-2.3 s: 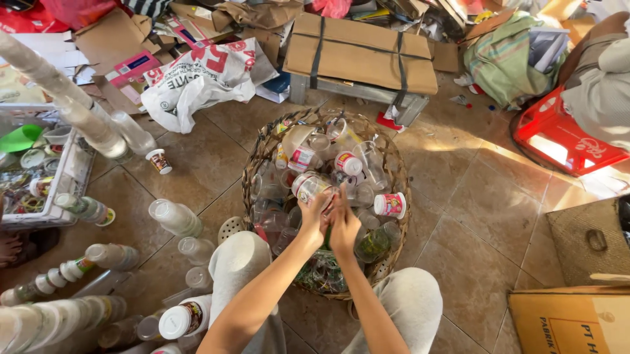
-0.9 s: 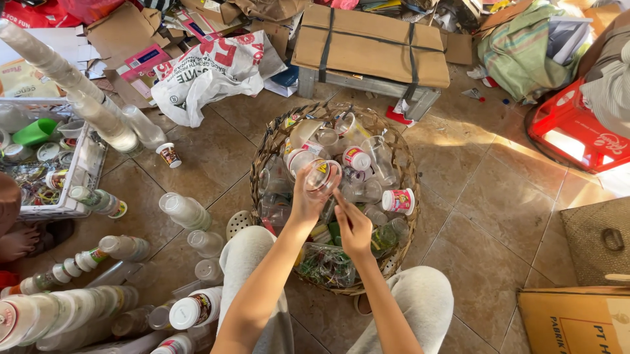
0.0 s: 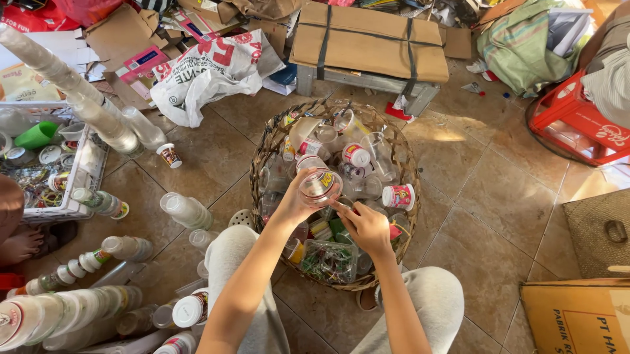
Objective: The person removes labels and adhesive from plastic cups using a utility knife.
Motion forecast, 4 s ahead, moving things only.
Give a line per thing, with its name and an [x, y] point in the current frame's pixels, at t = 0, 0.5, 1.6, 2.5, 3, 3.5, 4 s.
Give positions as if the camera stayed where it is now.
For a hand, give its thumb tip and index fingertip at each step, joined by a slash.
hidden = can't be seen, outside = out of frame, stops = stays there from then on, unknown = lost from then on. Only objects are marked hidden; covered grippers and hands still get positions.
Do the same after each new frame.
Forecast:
clear plastic cup with yellow and red label: [319, 185] [320, 190] [303, 186] [322, 186] [318, 184] [315, 186] [313, 184]
red utility knife: [344, 206] [349, 209] [387, 243] [339, 211] [336, 210] [342, 207] [373, 195]
left hand: [310, 168]/[325, 173] [313, 174]/[327, 186] [311, 180]/[293, 182] [328, 186]/[334, 187] [326, 186]/[314, 186] [327, 187]/[307, 185] [325, 185]/[299, 182]
right hand: [340, 214]/[331, 198] [345, 212]/[341, 201] [371, 209]/[361, 222] [335, 208]/[334, 189] [331, 204]/[334, 186] [335, 202]/[337, 186] [367, 188]/[371, 176]

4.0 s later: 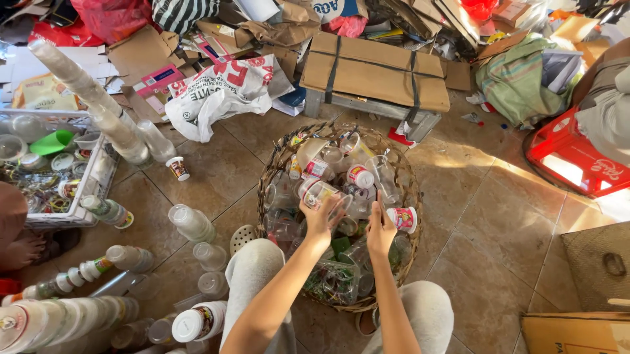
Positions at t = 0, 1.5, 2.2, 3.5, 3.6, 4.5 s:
clear plastic cup with yellow and red label: [323, 197] [290, 191] [299, 193] [331, 201] stops
red utility knife: [381, 210] [362, 255] [360, 248] [346, 226] [345, 228] [354, 227]
left hand: [335, 198]/[309, 194] [302, 190]/[278, 187] [312, 195]/[290, 190] [336, 199]/[338, 202] [334, 198]/[337, 202] [343, 200]/[329, 201]
right hand: [376, 203]/[380, 192] [349, 263]/[367, 265] [348, 250]/[359, 247] [340, 219]/[342, 210] [337, 220]/[339, 211] [345, 218]/[350, 205]

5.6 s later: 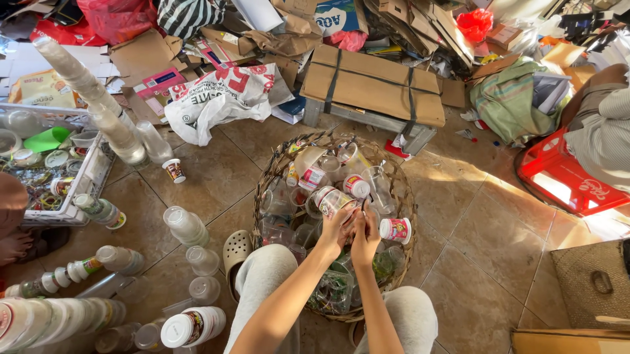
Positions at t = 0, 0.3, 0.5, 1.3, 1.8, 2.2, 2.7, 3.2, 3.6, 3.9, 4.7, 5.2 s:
red utility knife: [365, 221] [364, 220] [357, 225] [356, 224] [355, 222] [354, 222] [363, 220] [352, 228] [355, 227] [356, 232] [353, 226] [354, 227]
left hand: [346, 209]/[343, 203] [347, 208]/[343, 202] [345, 207]/[347, 204] [340, 206]/[337, 203] [339, 205]/[340, 202] [337, 204]/[339, 203] [342, 205]/[334, 201] [334, 204]/[347, 203] [342, 206]/[345, 203] [339, 206]/[340, 201] [341, 205]/[339, 200] [335, 204]/[337, 199]
right hand: [359, 216]/[362, 203] [361, 215]/[362, 203] [351, 219]/[354, 207] [348, 217]/[350, 204] [346, 215]/[348, 201] [345, 214]/[345, 201] [356, 212]/[355, 203] [344, 220]/[347, 209] [350, 218]/[352, 210] [350, 221]/[348, 219] [347, 219]/[349, 207] [347, 219]/[349, 206]

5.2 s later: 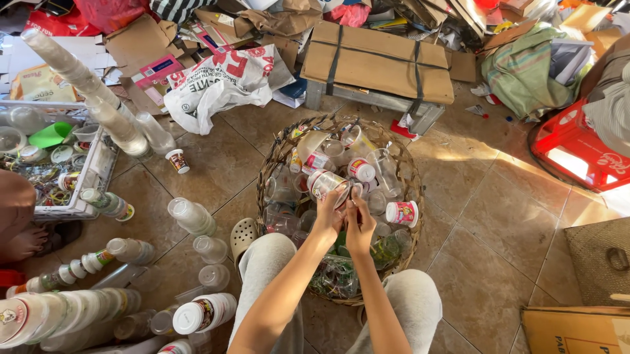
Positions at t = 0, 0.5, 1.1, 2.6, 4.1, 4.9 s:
clear plastic cup with yellow and red label: [329, 187] [315, 176] [293, 168] [315, 175] [336, 179] [330, 187]
red utility knife: [356, 212] [376, 238] [388, 253] [365, 234] [362, 231] [362, 217]
left hand: [337, 190]/[339, 184] [317, 177]/[326, 172] [294, 166]/[299, 161] [294, 165]/[328, 166] [328, 184]/[350, 177] [330, 186]/[327, 182]
right hand: [349, 204]/[351, 191] [382, 202]/[373, 202] [396, 221]/[375, 209] [344, 239]/[353, 237] [347, 208]/[352, 198] [351, 207]/[359, 212]

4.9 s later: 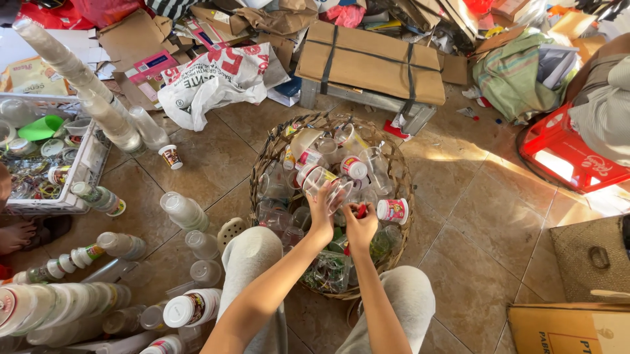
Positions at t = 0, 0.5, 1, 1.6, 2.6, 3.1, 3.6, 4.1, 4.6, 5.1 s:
clear plastic cup with yellow and red label: [326, 186] [317, 186] [319, 189] [348, 193] [316, 189] [318, 199] [314, 202] [298, 230] [309, 232] [312, 238]
red utility knife: [357, 215] [358, 245] [364, 233] [385, 230] [355, 235] [356, 233] [354, 243] [346, 266] [350, 268] [354, 260]
left hand: [326, 185]/[323, 181] [299, 175]/[323, 178] [300, 176]/[330, 178] [333, 190]/[357, 195] [336, 191]/[305, 176] [333, 201]/[315, 191] [335, 205]/[307, 190] [318, 232]/[278, 221] [324, 234]/[303, 222] [329, 239]/[307, 224]
right hand: [347, 205]/[355, 210] [351, 256]/[357, 241] [350, 230]/[352, 227] [373, 214]/[372, 213] [346, 231]/[348, 216] [346, 227]/[347, 220] [344, 239]/[344, 231] [336, 260]/[341, 262] [339, 261]/[341, 256] [349, 257]/[348, 260]

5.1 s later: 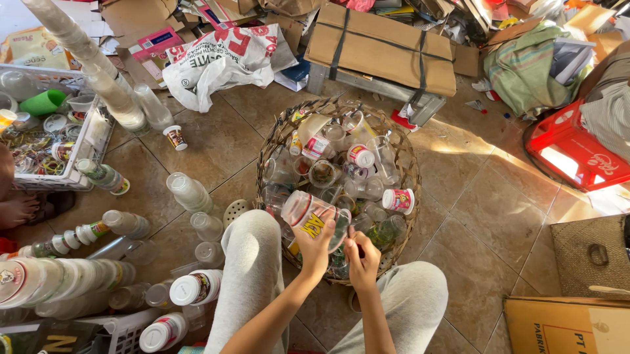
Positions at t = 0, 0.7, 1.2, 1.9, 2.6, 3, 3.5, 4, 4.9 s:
clear plastic cup with yellow and red label: [314, 219] [319, 221] [326, 224] [328, 223] [328, 219] [332, 217] [332, 215] [320, 215] [336, 235]
red utility knife: [354, 243] [361, 248] [367, 248] [372, 251] [354, 254] [364, 247] [347, 250] [358, 245] [369, 255]
left hand: [330, 221]/[309, 206] [338, 229]/[321, 208] [346, 234]/[330, 203] [345, 238]/[333, 204] [332, 222]/[336, 214] [337, 219]/[344, 216] [331, 215]/[345, 217] [330, 221]/[317, 206] [356, 254]/[334, 211]
right hand: [350, 240]/[348, 243] [356, 245]/[353, 244] [364, 244]/[362, 245] [367, 247]/[365, 245] [345, 252]/[347, 245] [353, 238]/[356, 228] [338, 243]/[341, 234] [351, 240]/[349, 240] [375, 241]/[371, 237]

